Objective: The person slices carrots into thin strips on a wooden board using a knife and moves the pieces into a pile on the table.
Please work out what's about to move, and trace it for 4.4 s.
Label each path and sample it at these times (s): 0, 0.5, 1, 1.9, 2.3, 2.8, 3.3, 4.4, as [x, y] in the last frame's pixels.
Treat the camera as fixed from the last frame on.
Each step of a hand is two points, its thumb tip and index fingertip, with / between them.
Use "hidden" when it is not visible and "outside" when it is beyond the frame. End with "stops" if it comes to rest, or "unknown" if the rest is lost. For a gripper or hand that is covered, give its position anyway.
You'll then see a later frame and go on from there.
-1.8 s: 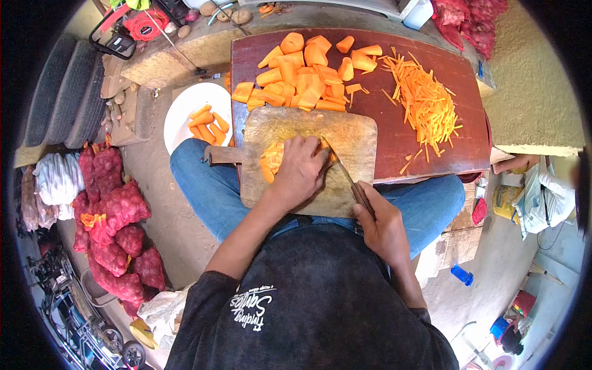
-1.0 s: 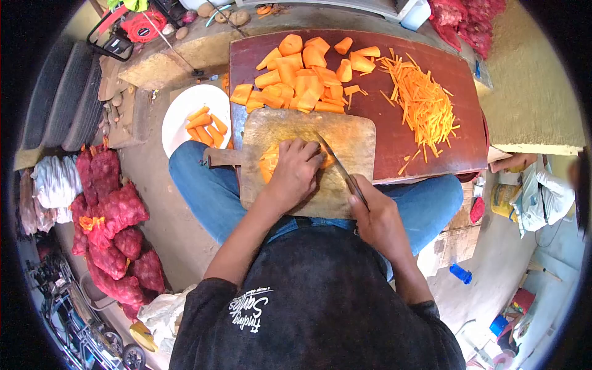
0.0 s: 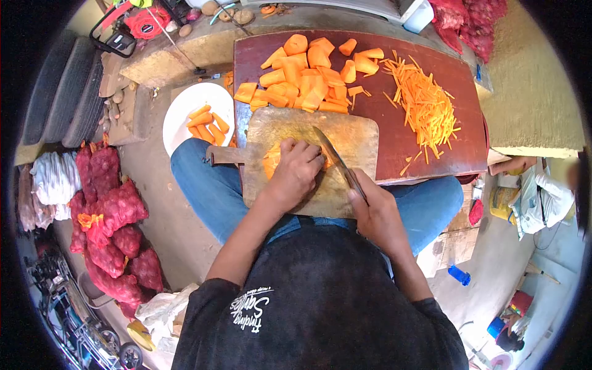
kitchen knife with wooden handle: [340, 166] [336, 164] [332, 162] [327, 161] [325, 160] [334, 171] [329, 164] [342, 187]
right hand: [348, 192]/[350, 170] [345, 191]/[347, 172] [341, 185]/[341, 164] [336, 189]/[337, 165] [335, 187]/[334, 165] [343, 196]/[343, 174] [338, 188]/[339, 169] [351, 214]/[353, 191]

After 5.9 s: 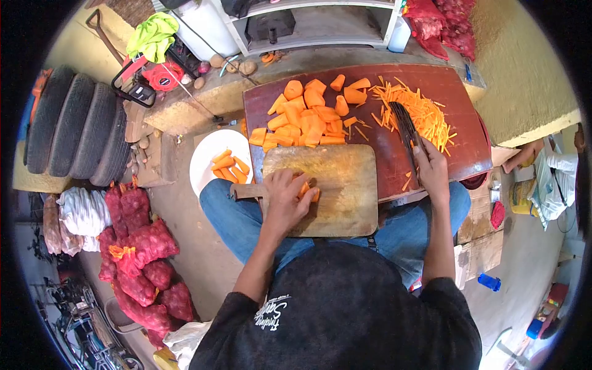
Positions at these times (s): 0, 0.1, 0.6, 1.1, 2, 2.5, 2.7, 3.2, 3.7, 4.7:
kitchen knife with wooden handle: [411, 135] [404, 145] [395, 156] [411, 135] [426, 171] [420, 174] [409, 171] [419, 139] [417, 150] [431, 148]
bunch of flat carrot slices: [305, 191] [280, 190] [287, 189] [288, 184] [296, 184] [296, 184] [296, 184] [284, 190] [291, 189] [291, 189]
left hand: [315, 192]/[309, 177] [328, 182]/[325, 167] [332, 167]/[333, 158] [322, 195]/[321, 190] [418, 163]/[423, 132] [400, 143]/[396, 127] [356, 152]/[351, 140] [326, 187]/[321, 180] [396, 124]/[398, 120] [396, 129]/[393, 116]
right hand: [416, 146]/[416, 136] [411, 158]/[409, 147] [399, 173]/[401, 160] [418, 143]/[416, 135] [424, 189]/[425, 173] [432, 193]/[432, 175] [422, 188]/[419, 173] [429, 155]/[428, 141] [432, 160]/[421, 158] [435, 167]/[434, 157]

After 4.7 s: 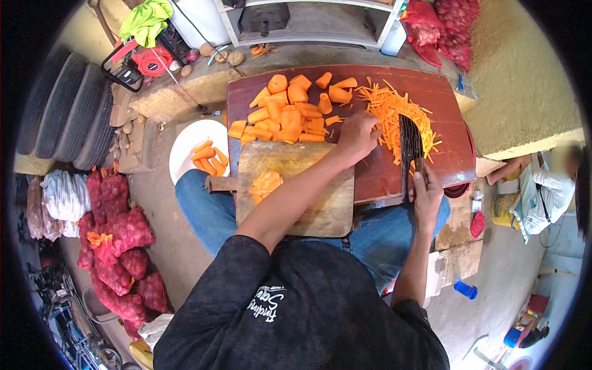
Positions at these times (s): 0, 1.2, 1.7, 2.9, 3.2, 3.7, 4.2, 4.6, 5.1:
kitchen knife with wooden handle: [413, 154] [320, 195] [333, 192] [306, 182] [306, 184] [299, 176] [300, 181] [307, 186] [299, 185]
bunch of flat carrot slices: [265, 185] [277, 186] [294, 175] [261, 190] [260, 190] stops
left hand: [379, 131]/[377, 119] [279, 190]/[274, 165] [301, 186]/[293, 160] [299, 191]/[301, 180] [298, 191]/[298, 182] [295, 189]/[296, 179] [294, 190]/[294, 180] [288, 191]/[290, 182] [287, 191]/[290, 182]
right hand: [416, 173]/[416, 163] [333, 218]/[332, 199] [343, 214]/[343, 196] [316, 209]/[317, 182] [315, 210]/[314, 184] [310, 201]/[310, 176] [308, 205]/[307, 181] [315, 212]/[315, 186] [309, 209]/[308, 181]

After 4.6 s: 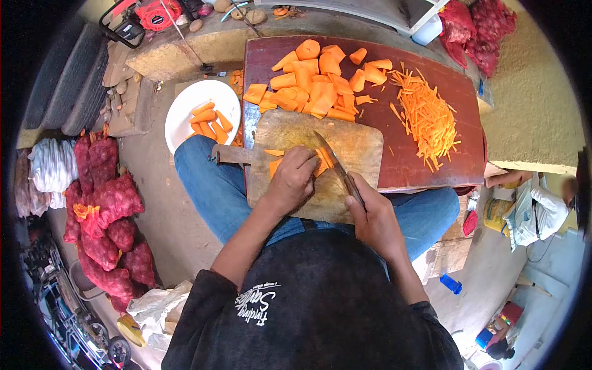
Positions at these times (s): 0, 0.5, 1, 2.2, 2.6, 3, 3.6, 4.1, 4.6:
kitchen knife with wooden handle: [341, 171] [333, 168] [332, 169] [325, 172] [324, 172] [329, 175] [326, 178] [329, 176] [332, 187]
bunch of flat carrot slices: [277, 166] [274, 166] [273, 165] [272, 163] [272, 160] [271, 160] [270, 162] [270, 161] [297, 161]
left hand: [311, 171]/[316, 162] [311, 171]/[316, 161] [309, 171]/[314, 164] [302, 174]/[308, 163] [302, 170]/[307, 161] [307, 174]/[309, 166] [308, 174]/[308, 165] [306, 172]/[306, 163] [298, 176]/[299, 169]
right hand: [347, 200]/[350, 172] [340, 197]/[343, 165] [341, 199]/[343, 169] [331, 202]/[335, 174] [331, 203]/[334, 173] [334, 204]/[337, 173] [332, 206]/[336, 176] [338, 202]/[340, 176] [341, 216]/[343, 190]

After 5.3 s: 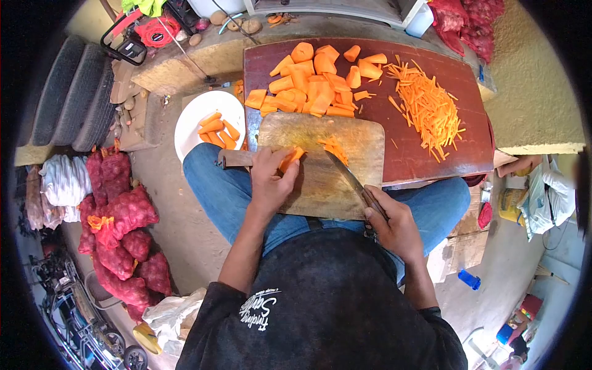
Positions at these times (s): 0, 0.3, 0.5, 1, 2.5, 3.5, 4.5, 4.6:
kitchen knife with wooden handle: [357, 184] [333, 198] [356, 175] [388, 153] [351, 173] [344, 174] [334, 164] [335, 170]
bunch of flat carrot slices: [291, 158] [286, 149] [291, 150] [293, 159] [329, 158] [325, 158] [325, 166] [325, 166]
small bunch of thin carrot strips: [335, 152] [335, 152] [341, 150] [400, 108] hidden hidden hidden hidden
left hand: [292, 162]/[290, 153] [287, 154]/[286, 148] [293, 161]/[289, 154] [291, 170]/[285, 151] [335, 174]/[331, 163] [326, 175]/[328, 164] [320, 174]/[323, 164] [320, 175]/[322, 166]
right hand: [367, 212]/[367, 188] [349, 220]/[346, 197] [368, 193]/[366, 174] [392, 174]/[393, 156] [361, 202]/[361, 179] [350, 201]/[352, 177] [342, 188]/[343, 166] [343, 195]/[343, 174]

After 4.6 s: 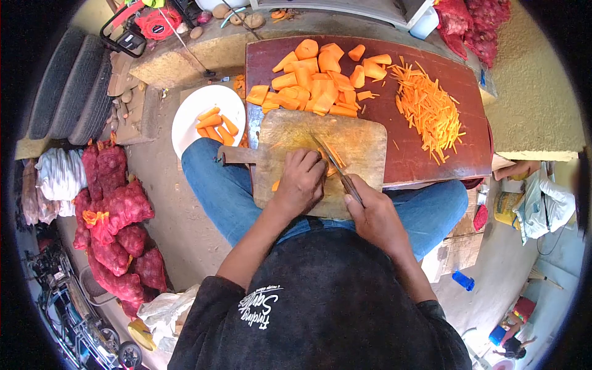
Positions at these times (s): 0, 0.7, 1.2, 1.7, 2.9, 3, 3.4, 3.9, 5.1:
kitchen knife with wooden handle: [339, 170] [334, 173] [326, 169] [329, 167] [330, 175] [326, 170] [337, 171] [329, 184] [337, 184]
bunch of flat carrot slices: [327, 166] [322, 166] [320, 168] [320, 163] [319, 170] stops
left hand: [321, 175]/[324, 165] [318, 177]/[321, 165] [316, 175]/[318, 166] [316, 176]/[318, 167] [316, 174]/[316, 169] [316, 174]/[316, 169] [314, 174]/[312, 171] [314, 178]/[314, 174] [308, 170]/[306, 169]
right hand: [345, 196]/[346, 174] [341, 197]/[342, 175] [333, 195]/[335, 172] [337, 194]/[338, 172] [338, 199]/[339, 178] [332, 192]/[333, 171] [346, 197]/[345, 177] [336, 210]/[336, 189] [349, 210]/[347, 190]

